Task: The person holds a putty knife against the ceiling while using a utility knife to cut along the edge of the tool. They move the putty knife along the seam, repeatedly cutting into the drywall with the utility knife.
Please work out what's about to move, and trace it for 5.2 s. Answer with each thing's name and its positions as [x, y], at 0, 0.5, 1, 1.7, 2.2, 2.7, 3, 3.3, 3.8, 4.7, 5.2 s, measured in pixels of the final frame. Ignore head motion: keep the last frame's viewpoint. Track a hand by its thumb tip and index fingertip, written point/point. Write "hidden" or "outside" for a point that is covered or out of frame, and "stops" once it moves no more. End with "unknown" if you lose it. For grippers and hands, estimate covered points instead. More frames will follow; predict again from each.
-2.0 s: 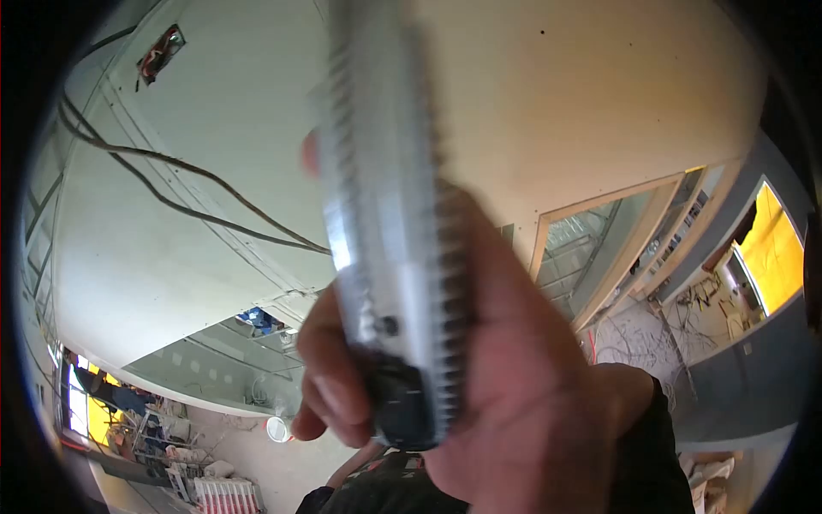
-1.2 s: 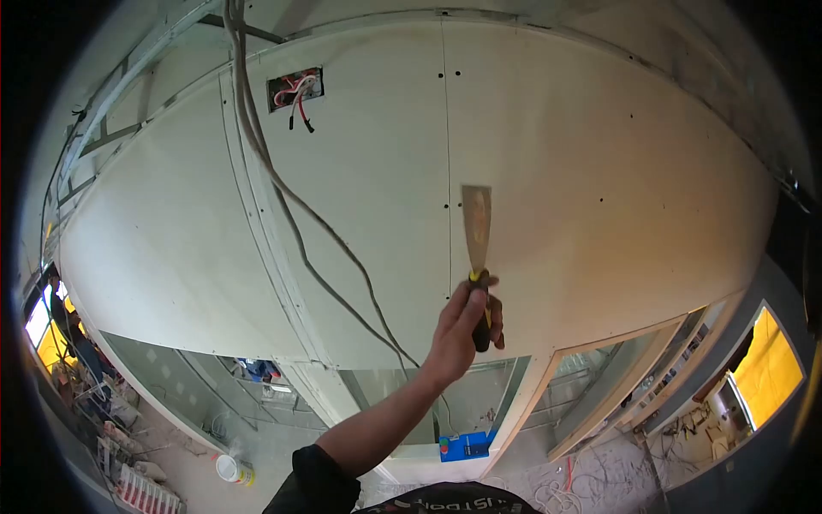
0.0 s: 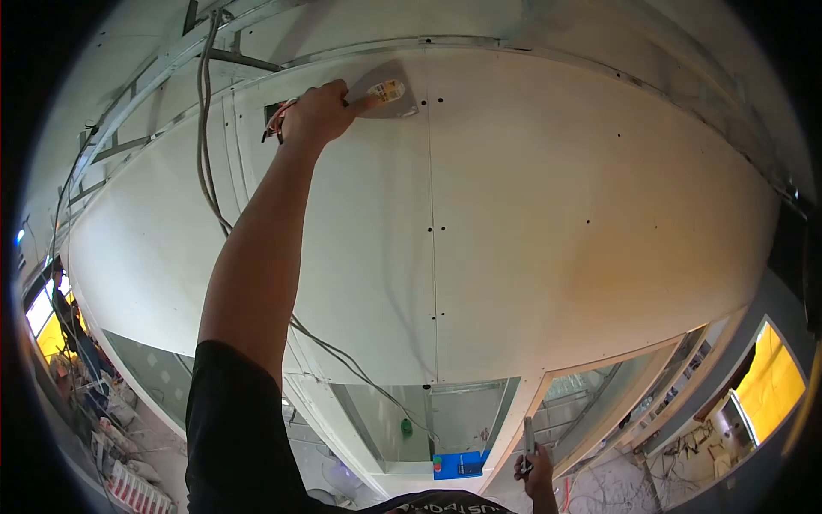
silver utility knife: [529, 443] [525, 449] [506, 416] [511, 420] [507, 430] [509, 441] [506, 445] [508, 447] [520, 408] [508, 416] [516, 325]
putty knife with yellow label: [370, 96] [375, 80] [373, 95] [371, 115] [371, 82] stops
left hand: [379, 102]/[345, 105] [381, 90]/[349, 75] [377, 83]/[341, 77] [360, 81]/[347, 56] [366, 97]/[371, 66] [364, 96]/[372, 58] stops
right hand: [528, 453]/[527, 445] [528, 459]/[521, 457] [519, 429]/[509, 431] [523, 431]/[510, 434] [518, 435]/[510, 439] [519, 447]/[511, 450] [511, 453]/[507, 453] [511, 453]/[509, 452] [525, 417]/[523, 408] [510, 430]/[512, 420] [511, 342]/[521, 312]

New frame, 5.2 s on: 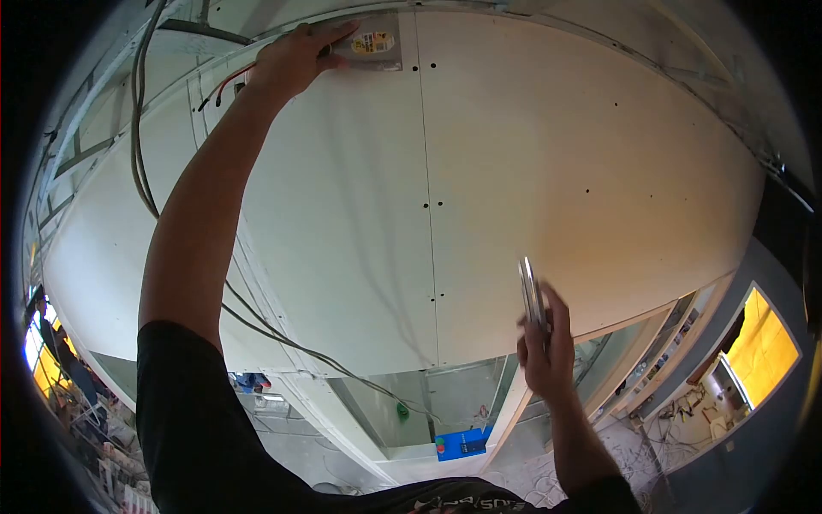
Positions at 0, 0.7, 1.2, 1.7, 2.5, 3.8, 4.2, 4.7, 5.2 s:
silver utility knife: [533, 303] [409, 40] [403, 43] [402, 44] [405, 47] [400, 44] [399, 54] [405, 81] [409, 97]
right hand: [530, 323]/[537, 289] [407, 62]/[417, 27] [400, 67]/[413, 28] [397, 73]/[412, 35] [401, 69]/[414, 35] [403, 61]/[415, 30] [406, 79]/[415, 44] [410, 108]/[414, 79] [408, 130]/[416, 95]

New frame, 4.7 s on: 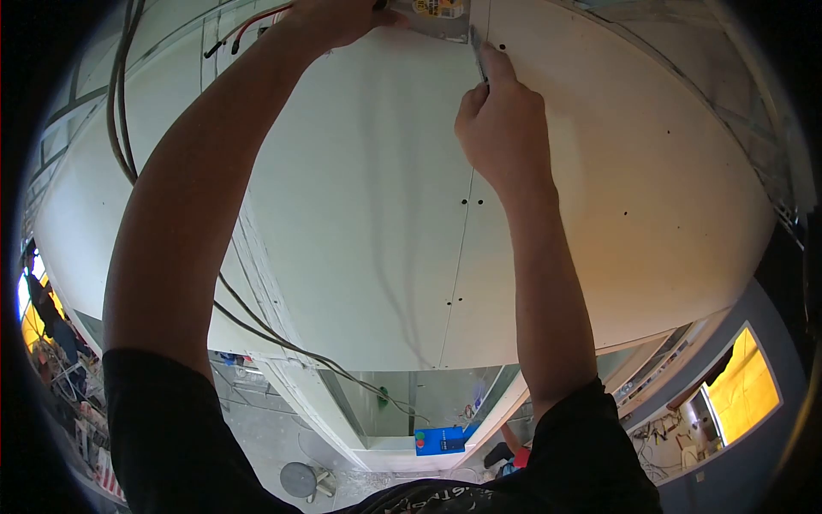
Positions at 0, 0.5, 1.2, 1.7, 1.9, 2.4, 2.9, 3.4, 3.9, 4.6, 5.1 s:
silver utility knife: [479, 57] [479, 76] [498, 13] [495, 18] [491, 20] [483, 16] [485, 69] [507, 306] [504, 426] [505, 421] [497, 411]
putty knife with yellow label: [421, 13] [422, 13] [419, 4] [420, 4] [420, 6] [419, 5] [421, 4] [414, 54] [416, 110] [415, 74] [417, 74]
left hand: [392, 24]/outside [399, 20]/outside [395, 19]/outside [398, 21]/outside [392, 22]/outside [395, 20]/outside [403, 21]/outside [388, 66]/[414, 23] [395, 128]/[416, 79] [396, 92]/[416, 45] [398, 93]/[419, 47]
right hand: [481, 88]/[487, 57] [473, 114]/[487, 75] [493, 39]/[505, 6] [488, 42]/[503, 9] [480, 44]/[498, 10] [480, 44]/[495, 11] [475, 105]/[492, 61] [500, 332]/[519, 293] [500, 438]/[508, 415] [504, 432]/[512, 410] [493, 425]/[499, 404]

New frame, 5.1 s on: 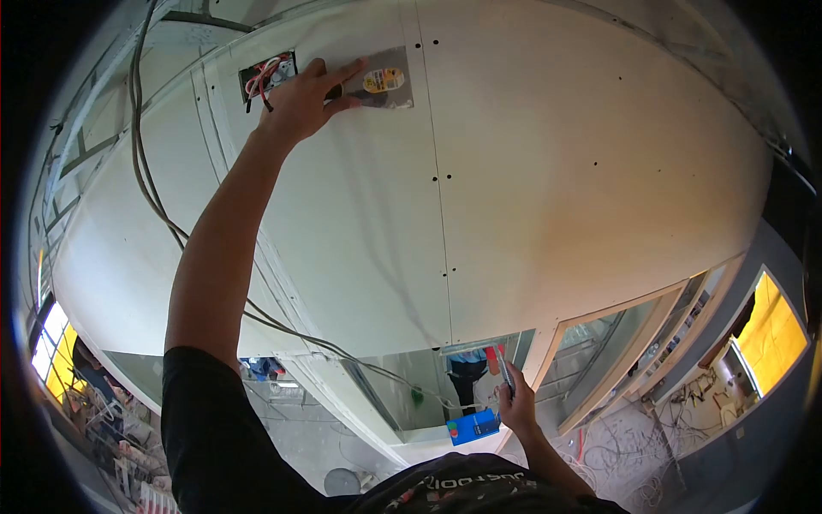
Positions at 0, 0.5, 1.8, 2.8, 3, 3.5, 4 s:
silver utility knife: [506, 373] [501, 376] [425, 81] [451, 89] [441, 84] [420, 80] [413, 79]
right hand: [504, 387]/[508, 366] [501, 384]/[504, 362] [427, 105]/[433, 67] [447, 111]/[459, 74] [440, 108]/[450, 72] [418, 105]/[428, 67] [413, 105]/[421, 67]

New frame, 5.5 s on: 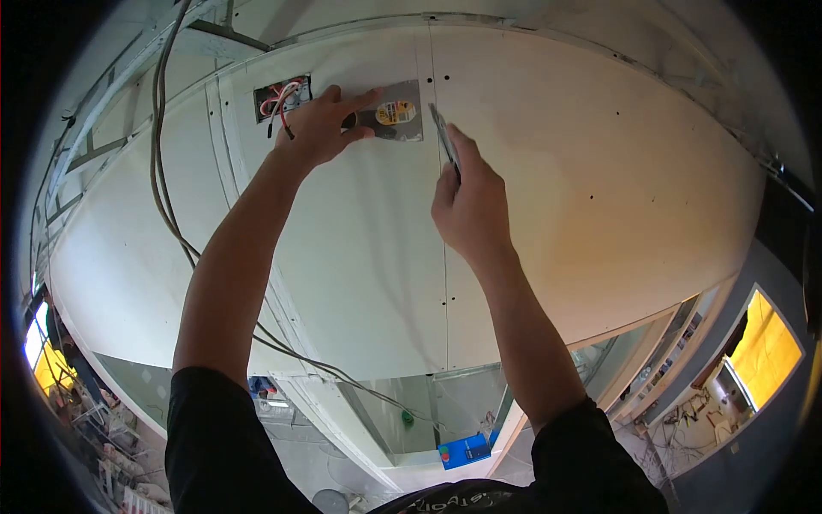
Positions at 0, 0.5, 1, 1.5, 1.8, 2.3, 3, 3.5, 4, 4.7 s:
silver utility knife: [446, 141] [431, 111] [431, 158] [504, 365] [504, 406] [513, 413] [506, 407] [502, 397] [508, 324] [443, 181]
putty knife with yellow label: [379, 114] [380, 114] [378, 114] [375, 207] [416, 223] [384, 176] stops
left hand: [368, 134]/[378, 91] [368, 136]/[378, 92] [369, 134]/[378, 91] [361, 214]/[381, 173] [396, 239]/[413, 197] [378, 198]/[381, 153] stops
right hand: [445, 171]/[451, 132] [431, 137]/[437, 102] [434, 196]/[443, 153] [502, 379]/[511, 353] [504, 419]/[511, 399] [511, 422]/[516, 402] [506, 417]/[510, 398] [500, 404]/[505, 384] [505, 337]/[515, 309] [442, 204]/[451, 168]

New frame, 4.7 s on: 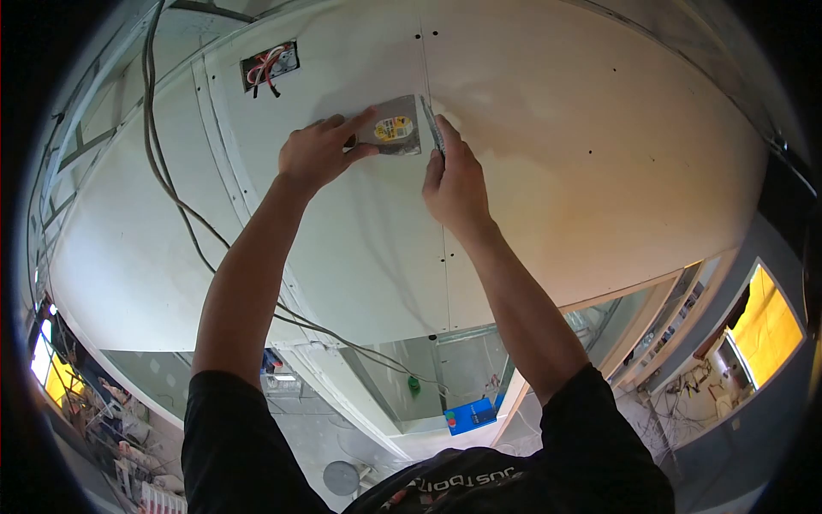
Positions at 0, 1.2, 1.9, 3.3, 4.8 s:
silver utility knife: [434, 131] [430, 177] [431, 128] [426, 173] [527, 375]
putty knife with yellow label: [378, 131] [378, 132] [379, 132] [380, 133] [389, 191]
left hand: [372, 152]/[374, 108] [372, 153]/[375, 109] [371, 154]/[376, 108] [372, 154]/[375, 109] [378, 209]/[383, 170]
right hand: [434, 154]/[441, 118] [435, 213]/[439, 177] [435, 152]/[439, 118] [424, 205]/[434, 164] [528, 384]/[529, 365]

